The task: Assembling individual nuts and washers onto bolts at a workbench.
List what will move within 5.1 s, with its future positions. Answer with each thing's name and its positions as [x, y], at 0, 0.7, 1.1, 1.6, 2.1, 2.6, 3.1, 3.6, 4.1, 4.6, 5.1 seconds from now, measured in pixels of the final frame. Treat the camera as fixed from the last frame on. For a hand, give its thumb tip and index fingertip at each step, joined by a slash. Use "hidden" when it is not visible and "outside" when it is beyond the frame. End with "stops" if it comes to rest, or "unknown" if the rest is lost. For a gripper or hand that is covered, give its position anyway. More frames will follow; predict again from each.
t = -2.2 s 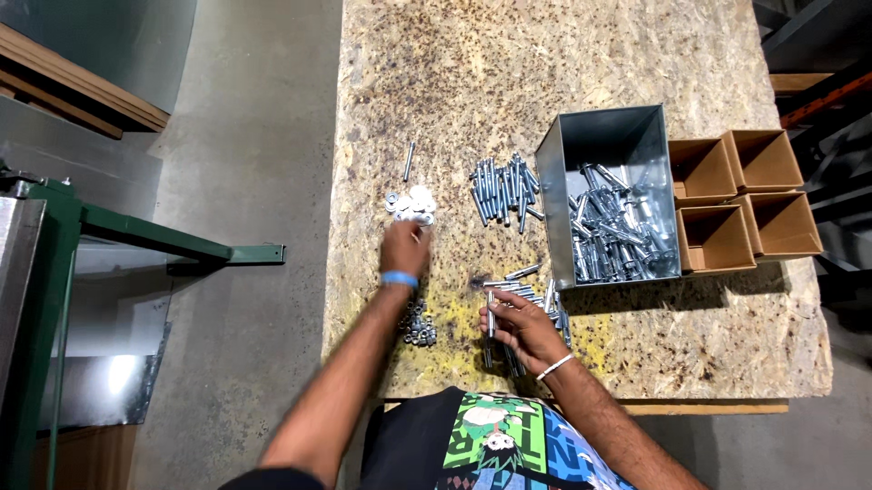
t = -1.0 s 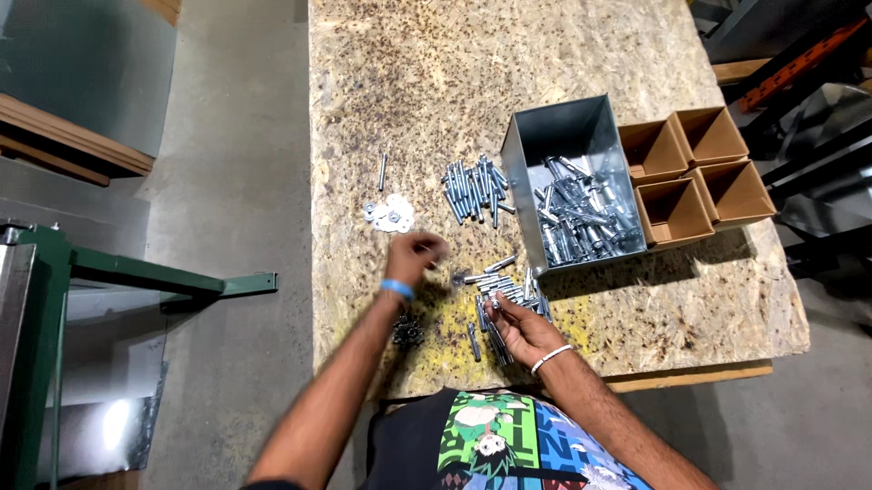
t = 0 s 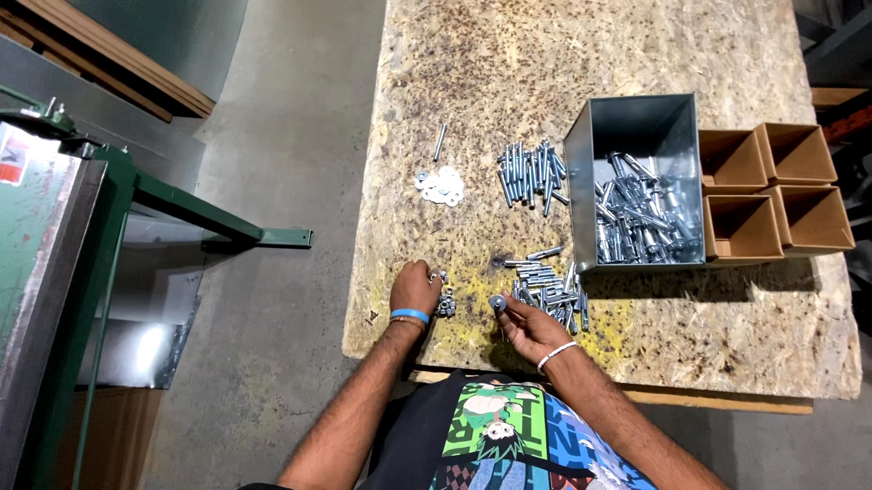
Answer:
steel bolt with sleeve: [501, 308] [509, 302] [511, 301] [513, 297] [513, 297] [510, 293] [510, 293] [536, 288] [653, 209] hidden hidden
steel hex nut: [436, 276] [454, 270] [507, 298] [507, 294] [507, 291] [506, 288] [506, 288] hidden hidden hidden hidden
steel anchor sleeve: hidden hidden hidden hidden hidden hidden hidden hidden hidden [514, 264] [537, 260]
left hand: [437, 278]/[427, 279] [452, 276]/[456, 267] [502, 301]/[506, 290] [514, 299]/[505, 299] [510, 304]/[511, 300] [507, 293]/[503, 288] [506, 294]/[499, 289] [518, 292]/[529, 281] [502, 293]/[505, 283] [504, 265]/[502, 259] [530, 268]/[531, 261]
right hand: [507, 296]/[505, 297] [519, 294]/[518, 291] [517, 292]/[515, 289] [516, 290]/[515, 288] [515, 289]/[514, 285] [516, 285]/[515, 283] [519, 285]/[517, 283] [538, 280]/[544, 283] [642, 210]/[663, 185] [548, 286]/[552, 271] [544, 257]/[545, 253]

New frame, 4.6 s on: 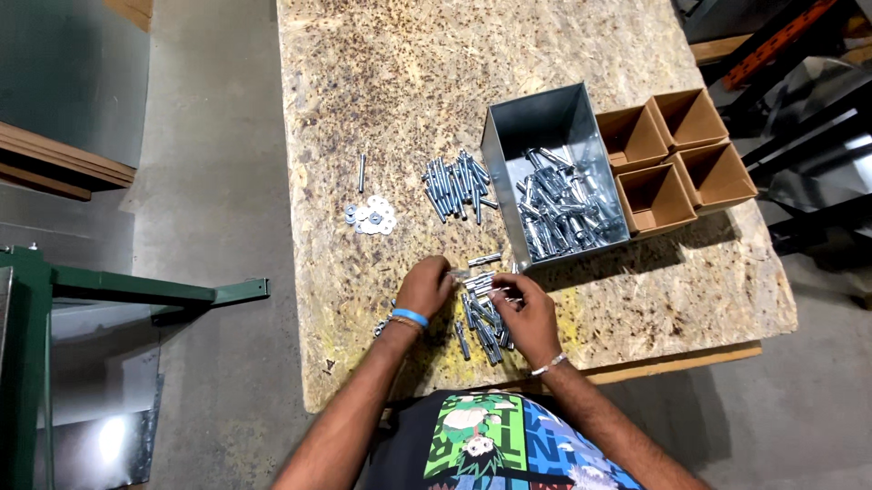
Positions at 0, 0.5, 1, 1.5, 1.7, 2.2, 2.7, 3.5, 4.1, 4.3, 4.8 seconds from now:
steel anchor sleeve: [461, 276] [479, 269] [482, 291] [473, 289] [470, 295] [454, 318] [449, 319] [444, 320] [468, 300] [480, 304] [479, 306]
threaded steel bolt: hidden hidden [435, 175] [415, 205] [420, 239] [422, 281] [418, 287] [422, 288] [466, 292] [480, 297] [476, 303]
flat silver washer: hidden hidden hidden hidden hidden hidden hidden hidden hidden [387, 225] [472, 303]
threaded steel bolt: hidden hidden hidden [430, 213] [405, 223] stops
left hand: [451, 279]/[448, 273] [475, 278]/[474, 271] [440, 185]/[432, 167] [423, 209]/[422, 200] [424, 244]/[424, 239] [402, 264]/[402, 261] [398, 265]/[397, 265] [405, 267]/[404, 264] [394, 228]/[385, 214] [394, 223]/[386, 218] [465, 304]/[464, 294]
right hand: [492, 295]/[492, 279] [484, 265]/[485, 260] [487, 284]/[481, 281] [476, 283]/[471, 279] [469, 293]/[466, 284] [452, 315]/[446, 302] [449, 315]/[440, 303] [438, 306]/[431, 293] [470, 290]/[466, 276] [485, 294]/[480, 279] [483, 297]/[478, 290]

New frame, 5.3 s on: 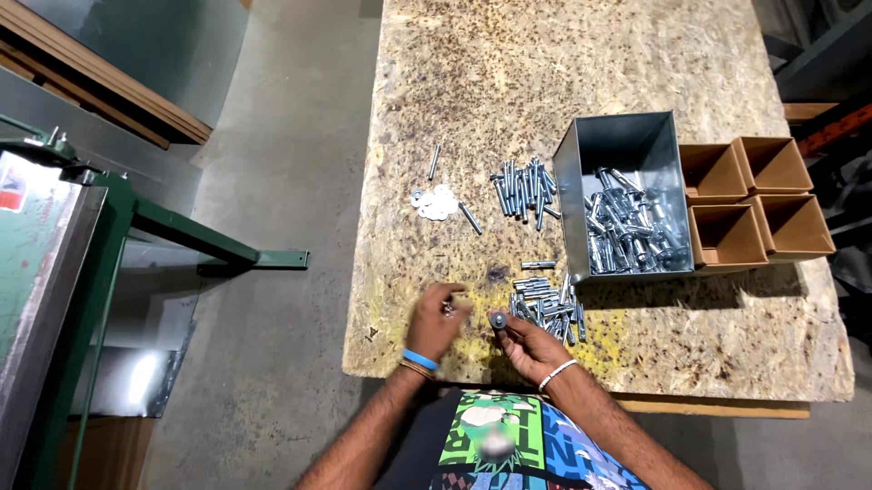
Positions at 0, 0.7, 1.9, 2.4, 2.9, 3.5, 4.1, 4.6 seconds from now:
steel anchor sleeve: [503, 327] [507, 323] [510, 328] [522, 324] [519, 315] [522, 308] [545, 293] [657, 230]
threaded steel bolt: [500, 323] [503, 319] hidden hidden [516, 310] [518, 303] [541, 290] [654, 229]
flat silver washer: [499, 321] [503, 317] hidden hidden [515, 309] [517, 301] [540, 289] hidden
steel hex nut: hidden [419, 306] [499, 321] [509, 314] [517, 309] [521, 302] [539, 287] hidden
left hand: [466, 306]/[464, 289] [423, 317]/[424, 304] [503, 327]/[502, 317] [514, 320]/[521, 322] [524, 319]/[529, 307] [519, 315]/[526, 299] [521, 294]/[536, 287] [523, 272]/[525, 259]
right hand: [504, 316]/[502, 313] [513, 312]/[511, 310] [512, 314]/[509, 312] [522, 313]/[519, 310] [524, 303]/[521, 301] [531, 298]/[531, 302] [545, 282]/[551, 288] [645, 228]/[662, 205]

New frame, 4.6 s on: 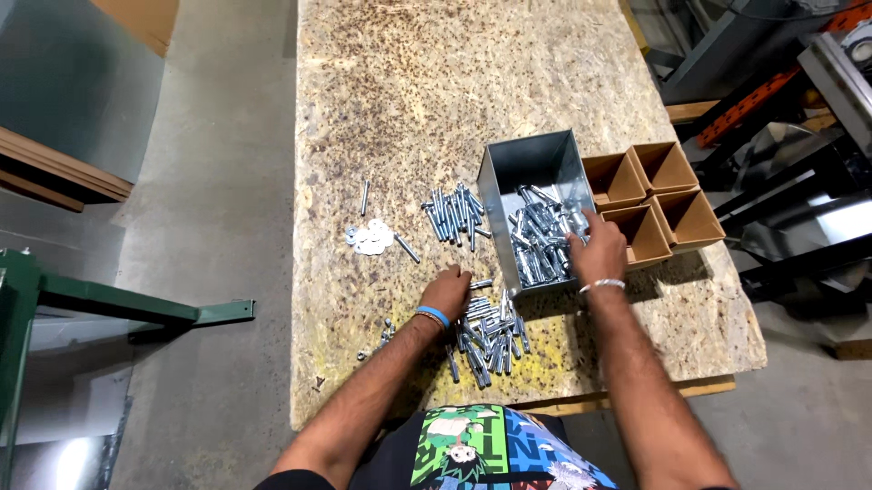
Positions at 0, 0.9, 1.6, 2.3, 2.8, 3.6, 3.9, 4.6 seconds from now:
steel anchor sleeve: [480, 284] [493, 286] [470, 318] [450, 336] [468, 335] [474, 330] [460, 334] [458, 342]
threaded steel bolt: hidden [429, 199] [440, 241] [439, 313] [465, 324] [469, 326] [452, 331] [453, 339]
flat silver washer: hidden hidden hidden hidden [368, 240] [451, 314] [446, 330] [453, 337]
left hand: [468, 292]/[468, 279] [432, 201]/[427, 190] [433, 222]/[425, 216] [434, 292]/[427, 293] [377, 241]/[366, 231] [452, 311]/[450, 303] [440, 325]/[436, 319] [361, 361]/[357, 353]
right hand: [567, 237]/[578, 214] [493, 284]/[493, 279] [473, 306]/[460, 305] [451, 322]/[439, 312] [468, 317]/[460, 308] [470, 316]/[474, 319] [455, 322]/[457, 321] [457, 329]/[453, 326]

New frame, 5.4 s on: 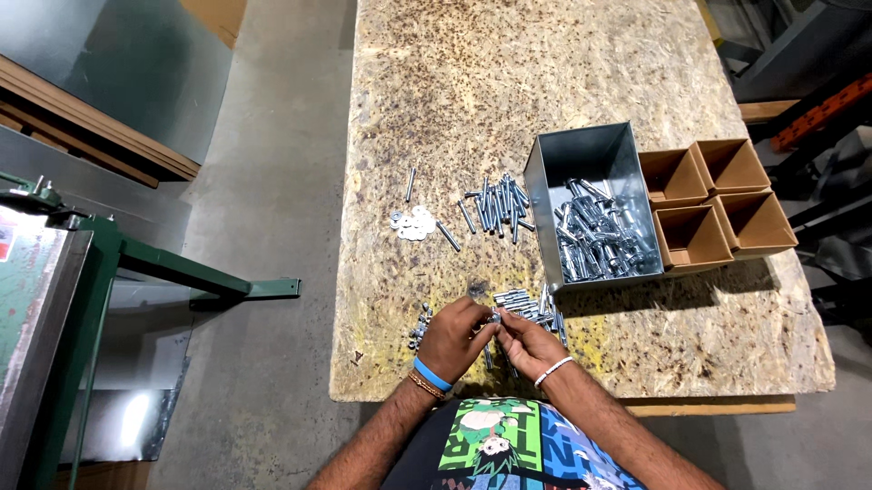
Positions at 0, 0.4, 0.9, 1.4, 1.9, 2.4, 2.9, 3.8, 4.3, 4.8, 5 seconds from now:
steel anchor sleeve: hidden hidden hidden hidden hidden hidden hidden hidden [511, 297] [528, 291] [518, 294]
left hand: [497, 323]/[490, 317] [492, 322]/[491, 315] [491, 323]/[499, 324] [483, 330]/[506, 312] [478, 318]/[499, 314] [492, 313]/[474, 319] [500, 324]/[495, 325] [497, 312]/[491, 301] [513, 306]/[502, 298] [494, 274]/[499, 263] [462, 233]/[437, 216]
right hand: [504, 311]/[501, 308] [504, 313]/[500, 309] [504, 314]/[499, 309] [502, 313]/[498, 309] [506, 311]/[502, 308] [508, 304]/[507, 303] [509, 304]/[515, 312] [598, 252]/[598, 239] [551, 304]/[553, 291] [514, 288]/[514, 283] [505, 296]/[510, 284]

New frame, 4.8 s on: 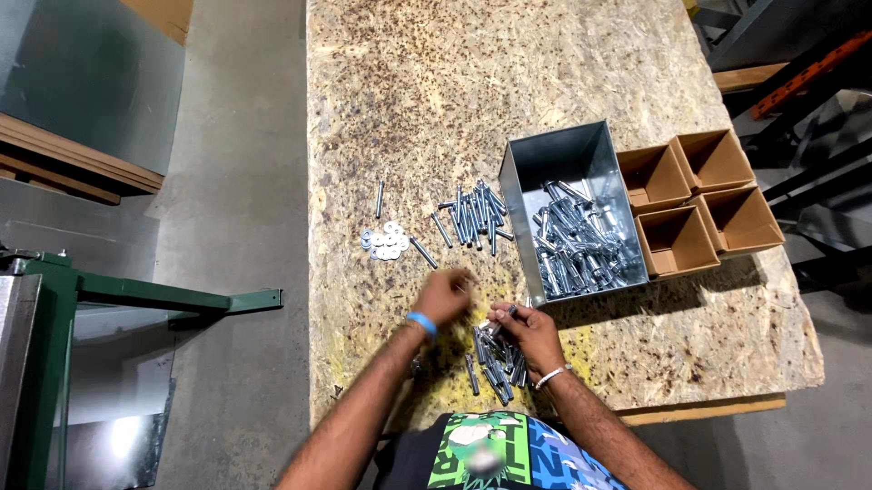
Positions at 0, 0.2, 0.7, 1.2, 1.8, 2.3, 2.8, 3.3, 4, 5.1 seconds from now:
steel anchor sleeve: [511, 313] [500, 318] [492, 334] [486, 351] [509, 337] [513, 338] [501, 341] [488, 343] [499, 346] [485, 364]
threaded steel bolt: [424, 252] [421, 248] [470, 281] [481, 319] [509, 329] [507, 331] [495, 333] [483, 336] [493, 339] [479, 360]
flat silver washer: hidden hidden hidden hidden hidden [393, 264] [490, 337] [481, 336] [489, 338] [478, 360]
steel hex nut: hidden hidden hidden hidden hidden hidden hidden hidden [421, 400] [471, 376]
left hand: [474, 297]/[479, 283] [439, 252]/[411, 234] [465, 277]/[459, 253] [479, 315]/[476, 300] [401, 256]/[387, 253] [407, 262]/[408, 257] [487, 339]/[486, 328] [445, 344]/[445, 337] [431, 411]/[422, 394] [472, 374]/[469, 364]
right hand: [496, 311]/[496, 304] [487, 322]/[492, 306] [485, 330]/[487, 313] [481, 332]/[490, 296] [511, 324]/[509, 318] [513, 318]/[512, 320] [497, 321]/[497, 324] [491, 331]/[493, 335] [500, 332]/[498, 332] [478, 343]/[478, 346]

